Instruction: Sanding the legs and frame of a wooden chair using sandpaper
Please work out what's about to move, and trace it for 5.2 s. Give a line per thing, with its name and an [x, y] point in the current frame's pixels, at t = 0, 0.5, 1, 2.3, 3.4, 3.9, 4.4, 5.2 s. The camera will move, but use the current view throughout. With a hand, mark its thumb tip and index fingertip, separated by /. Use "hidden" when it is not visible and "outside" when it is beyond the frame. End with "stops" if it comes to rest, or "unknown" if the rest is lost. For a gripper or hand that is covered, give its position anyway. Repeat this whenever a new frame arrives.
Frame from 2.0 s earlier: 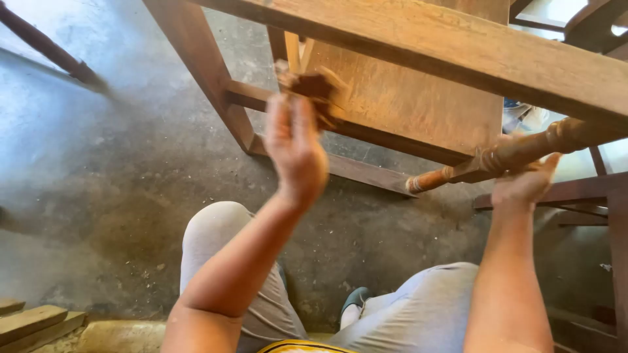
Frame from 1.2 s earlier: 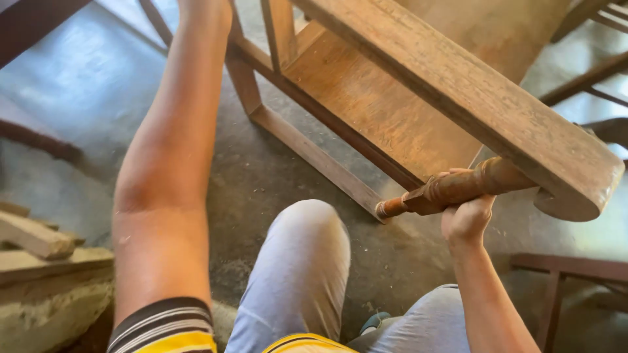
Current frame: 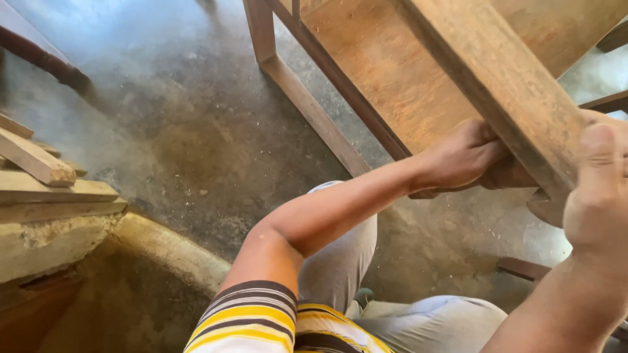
wooden armchair: [422, 74] [422, 77] [423, 81] [431, 88] [423, 82] [425, 87] [437, 77] [438, 85]
folded brown sandpaper: hidden hidden hidden [483, 147] [481, 159] [483, 158] [490, 144] [494, 156]
left hand: [504, 145]/[520, 139] [507, 143]/[518, 153] [511, 128]/[521, 127] [488, 169]/[507, 146] [472, 180]/[488, 158] [488, 174]/[505, 157] [486, 167]/[487, 142] [514, 172]/[503, 142]

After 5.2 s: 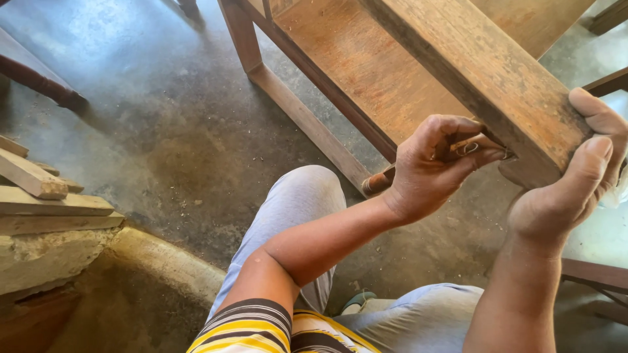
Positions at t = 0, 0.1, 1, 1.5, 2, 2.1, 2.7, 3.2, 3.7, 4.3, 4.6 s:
wooden armchair: [402, 78] [404, 78] [408, 83] [412, 82] [413, 84] [417, 82] [412, 78] [405, 80] [410, 80] [407, 82] [403, 80]
folded brown sandpaper: [467, 147] [461, 145] [468, 157] [453, 167] [469, 168] [470, 171] [447, 160] [468, 159] [456, 162] [470, 168] [482, 172]
left hand: [488, 162]/[474, 132] [483, 161]/[466, 134] [498, 160]/[477, 145] [483, 162]/[465, 161] [502, 156]/[481, 162] [490, 159]/[477, 163] [471, 167]/[453, 155] [496, 160]/[477, 154] [479, 166]/[463, 152] [469, 164]/[469, 151] [485, 169]/[476, 137]
right hand: [601, 150]/[575, 102] [605, 151]/[581, 101] [605, 162]/[579, 109] [607, 158]/[576, 107] [609, 159]/[575, 108] [611, 169]/[579, 108] [577, 177]/[573, 121] [577, 179]/[575, 123] [577, 179]/[577, 125] [585, 190]/[586, 127] [588, 193]/[586, 129]

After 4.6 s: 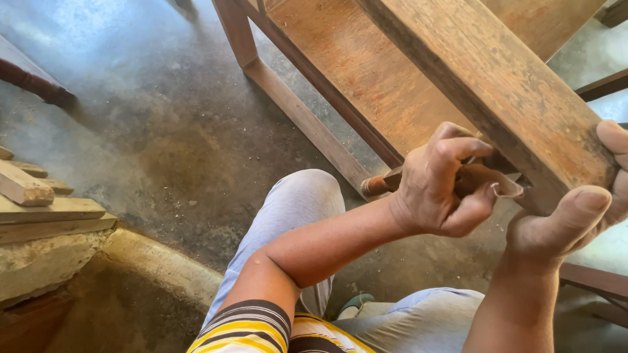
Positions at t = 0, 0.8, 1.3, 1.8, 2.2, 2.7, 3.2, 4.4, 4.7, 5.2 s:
wooden armchair: [404, 82] [401, 85] [400, 86] [397, 84] [395, 79] [398, 70] stops
folded brown sandpaper: [487, 180] [489, 181] [490, 173] [490, 176] [501, 173] [499, 182] [463, 160] [458, 162] [462, 160] [476, 158]
left hand: [490, 176]/[481, 143] [485, 176]/[475, 177] [483, 167]/[470, 173] [482, 171]/[475, 175] [500, 168]/[484, 172] [506, 172]/[495, 178] [472, 169]/[463, 144] [473, 161]/[450, 156] [475, 157]/[461, 150] [488, 161]/[465, 159]
right hand: [603, 207]/[600, 137] [586, 202]/[588, 136] [581, 194]/[583, 127] [585, 195]/[585, 131] [586, 203]/[588, 132] [605, 210]/[592, 143] [606, 198]/[590, 134] [593, 200]/[594, 133] [600, 197]/[599, 133] [599, 203]/[601, 137]

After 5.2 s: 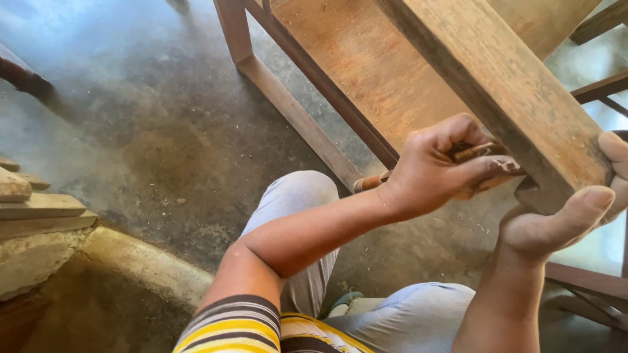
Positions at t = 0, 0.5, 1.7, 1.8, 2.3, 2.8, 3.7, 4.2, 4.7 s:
folded brown sandpaper: [485, 163] [471, 162] [484, 173] [474, 172] [500, 175] [494, 178] [478, 184] [488, 172] [468, 160]
left hand: [496, 166]/[474, 163] [487, 156]/[466, 152] [494, 172]/[459, 161] [494, 174]/[463, 163] [513, 177]/[483, 177] [512, 178]/[482, 180] [499, 178]/[475, 179] [495, 173]/[488, 166] [474, 162]/[470, 148]

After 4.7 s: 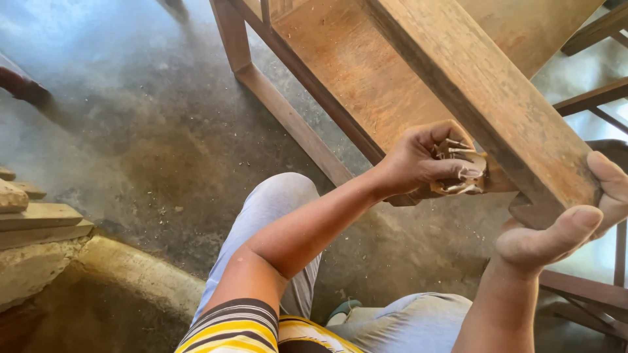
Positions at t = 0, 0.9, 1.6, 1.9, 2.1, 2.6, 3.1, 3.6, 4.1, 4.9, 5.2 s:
wooden armchair: [404, 86] [402, 85] [398, 92] [398, 100] [399, 96] [396, 98] [400, 95] [404, 99] [396, 105] [406, 102] [404, 104]
folded brown sandpaper: [461, 169] [483, 189] [469, 161] hidden hidden hidden hidden hidden hidden [461, 171] [462, 170]
left hand: [467, 171]/[464, 157] [489, 189]/[479, 173] [475, 161]/[481, 145] [499, 134]/[500, 142] [496, 144]/[493, 171] [498, 139]/[499, 145] [478, 163]/[499, 155] [490, 142]/[498, 143] [473, 155]/[485, 157] [469, 164]/[489, 163] [465, 173]/[480, 172]
right hand: [594, 219]/[592, 160] [593, 234]/[590, 174] [575, 224]/[568, 171] [577, 222]/[574, 171] [582, 223]/[575, 171] [580, 231]/[575, 174] [588, 231]/[583, 170] [593, 239]/[586, 175] [582, 240]/[576, 181] stops

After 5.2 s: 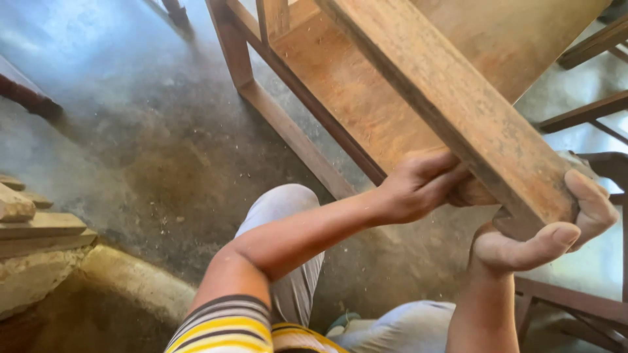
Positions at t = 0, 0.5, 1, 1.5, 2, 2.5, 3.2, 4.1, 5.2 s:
wooden armchair: [392, 103] [392, 100] [393, 97] [398, 100] [395, 102] [394, 104] [401, 105] [406, 118] [412, 97]
folded brown sandpaper: [454, 167] [455, 165] [451, 164] [448, 163] [465, 158] [434, 163] [413, 162] [430, 173] [414, 183]
left hand: [457, 170]/[472, 168] [446, 174]/[463, 160] [456, 164]/[468, 150] [449, 180]/[460, 162] [457, 180]/[466, 164] [440, 181]/[448, 168] [409, 185]/[417, 166] [435, 163]/[440, 178] [425, 167]/[432, 184]
right hand: [569, 233]/[564, 175] [569, 229]/[564, 171] [566, 215]/[558, 164] [569, 212]/[561, 162] [564, 211]/[556, 162] [562, 209]/[553, 160] [569, 213]/[564, 164] [447, 184]/[441, 175] [437, 198]/[434, 192]

